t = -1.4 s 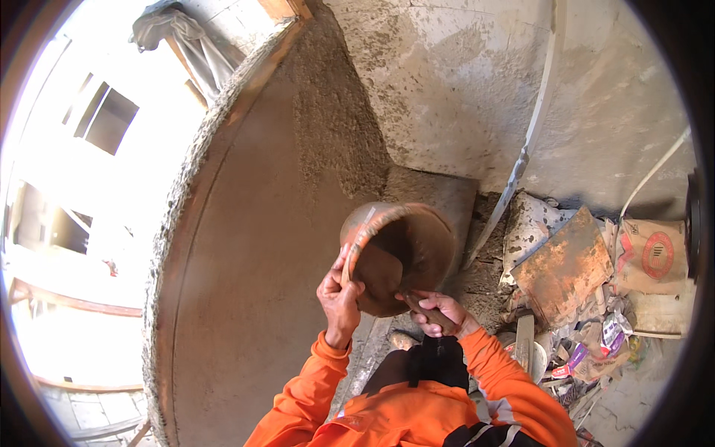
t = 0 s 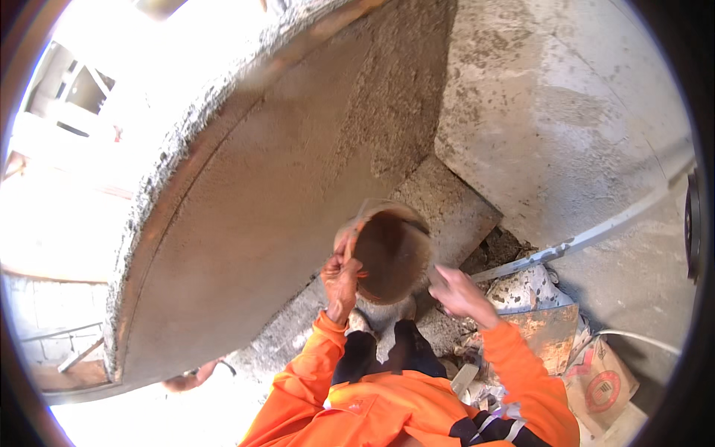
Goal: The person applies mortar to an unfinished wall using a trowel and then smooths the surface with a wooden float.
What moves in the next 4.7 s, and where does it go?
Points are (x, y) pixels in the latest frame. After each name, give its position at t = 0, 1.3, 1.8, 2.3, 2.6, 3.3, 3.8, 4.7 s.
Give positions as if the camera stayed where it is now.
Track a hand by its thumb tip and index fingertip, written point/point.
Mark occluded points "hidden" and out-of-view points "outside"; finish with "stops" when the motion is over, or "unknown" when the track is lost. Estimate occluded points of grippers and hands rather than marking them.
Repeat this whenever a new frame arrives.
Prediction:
mortar-coated bucket: (385, 253) (440, 214) (339, 284) (293, 347) (318, 341) (312, 372) (339, 303) (363, 265)
pointed trowel with wooden handle: (433, 276) (422, 256) (476, 227) (451, 102) (446, 262) (376, 311) (400, 232) (419, 205)
left hand: (352, 263)/(348, 257) (375, 244)/(360, 253) (299, 296)/(300, 294) (267, 366)/(268, 366) (302, 364)/(303, 365) (305, 385)/(305, 388) (325, 319)/(321, 315) (353, 258)/(352, 262)
right hand: (432, 301)/(430, 287) (457, 278)/(423, 269) (467, 272)/(463, 247) (435, 134)/(437, 119) (440, 255)/(445, 246) (385, 326)/(389, 324) (400, 241)/(405, 244) (424, 220)/(424, 221)

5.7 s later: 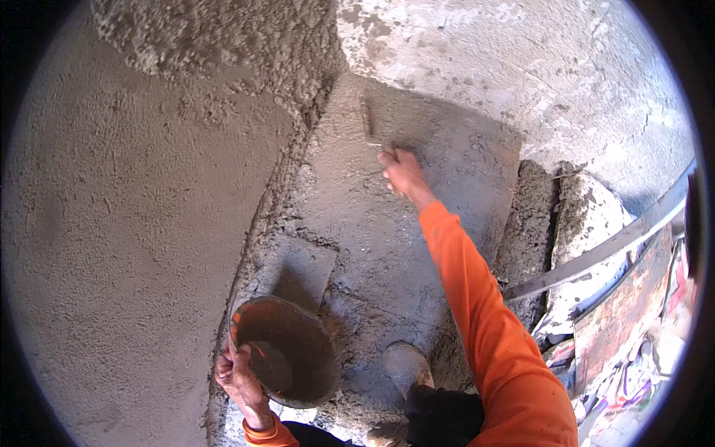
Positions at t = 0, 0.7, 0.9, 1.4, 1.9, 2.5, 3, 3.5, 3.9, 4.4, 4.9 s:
mortar-coated bucket: (285, 351) (285, 357) (282, 361) (277, 363) (282, 372) outside outside outside outside outside outside
pointed trowel with wooden handle: (372, 132) (416, 194) (477, 211) (411, 230) (441, 241) (446, 323) (460, 395) outside outside stops
left hand: (244, 350)/(243, 340) (244, 348)/(240, 334) (237, 352)/(236, 341) (227, 358)/(230, 362) (240, 374)/(240, 370) outside outside outside outside outside outside
right hand: (392, 155)/(390, 157) (431, 224)/(427, 228) (473, 228)/(466, 228) (436, 258)/(433, 261) (447, 291)/(450, 287) (462, 364)/(474, 354) (483, 427)/(485, 408) outside outside outside/(549, 444) unknown

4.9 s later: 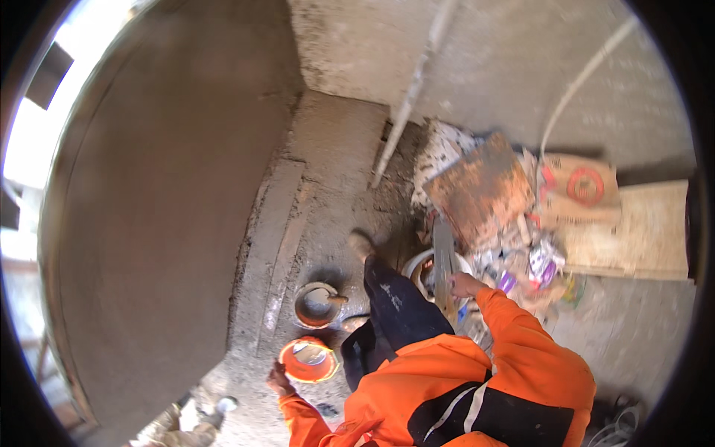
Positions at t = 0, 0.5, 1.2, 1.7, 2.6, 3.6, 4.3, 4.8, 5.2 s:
long wooden float: (444, 264) (430, 288) (212, 111) (304, 156) hidden hidden hidden hidden hidden
orange bucket with yellow handle: (308, 360) (308, 360) (308, 360) (308, 360) (311, 370) (299, 201) (318, 173) (306, 191) (309, 201)
left hand: (277, 359)/(279, 362) (273, 400)/(269, 396) (75, 151)/(70, 139) (322, 320)/(325, 323) (333, 371)/(332, 369) (301, 246)/(297, 246) (320, 215)/(315, 215) (312, 224)/(309, 225) (310, 240)/(307, 245)
right hand: (453, 295)/(449, 283) (433, 319)/(441, 317) (244, 144)/(248, 137) (332, 176)/(328, 166) (457, 259)/(459, 257) (300, 213)/(300, 217) (329, 196)/(332, 195) (259, 97)/(256, 97) (329, 225)/(333, 227)

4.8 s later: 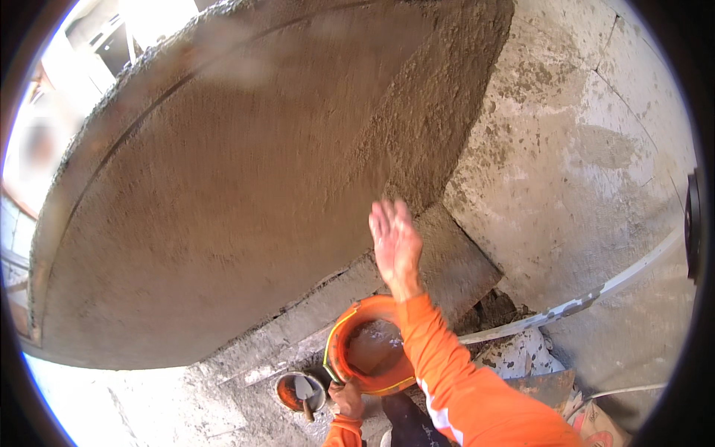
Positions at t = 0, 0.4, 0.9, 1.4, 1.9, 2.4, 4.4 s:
long wooden float: hidden hidden hidden outside outside (389, 300) (341, 139)
orange bucket with yellow handle: (374, 345) (368, 364) (351, 369) (245, 389) (255, 412) (247, 414) hidden
left hand: (354, 376)/(351, 376) (340, 392)/(334, 396) (323, 390)/(317, 388) (245, 425)/(240, 420) (273, 425)/(274, 428) (258, 395)/(250, 395) (110, 143)/(106, 125)
right hand: (401, 228)/(397, 215) (371, 371)/(372, 375) (397, 297)/(394, 292) (456, 442)/(458, 440) outside (389, 338)/(403, 331) (344, 161)/(357, 148)

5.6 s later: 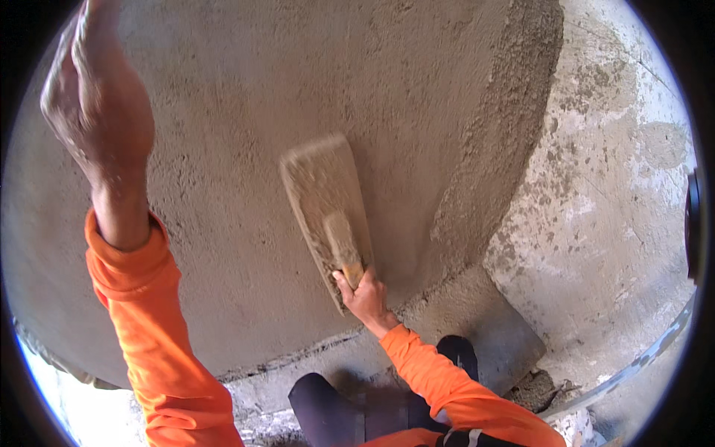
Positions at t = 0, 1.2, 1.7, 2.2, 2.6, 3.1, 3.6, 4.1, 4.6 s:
long wooden float: (331, 221) (478, 113) (474, 88) (489, 47) outside (492, 12) (485, 33) (438, 68) (263, 147)
left hand: (86, 32)/outside (143, 320)/(134, 277) (89, 296)/(80, 252) unknown
right hand: (334, 274)/(357, 265) (484, 85)/(484, 107) (477, 68)/(476, 90) (490, 34)/(489, 65) outside/(446, 27) (493, 19)/(484, 51) (486, 36)/(483, 68) (448, 67)/(425, 103) (216, 141)/(208, 174)

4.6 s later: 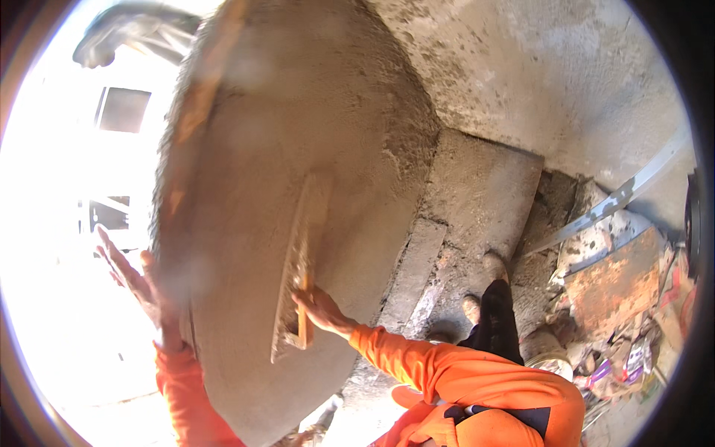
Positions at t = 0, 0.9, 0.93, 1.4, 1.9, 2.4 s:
long wooden float: (302, 266) (328, 211) (332, 188) (283, 51) (281, 5) (317, 161)
right hand: (296, 295)/(299, 295) (349, 239)/(363, 222) (344, 225)/(360, 209) (281, 38)/(305, 36) outside/(307, 2) (326, 144)/(331, 133)

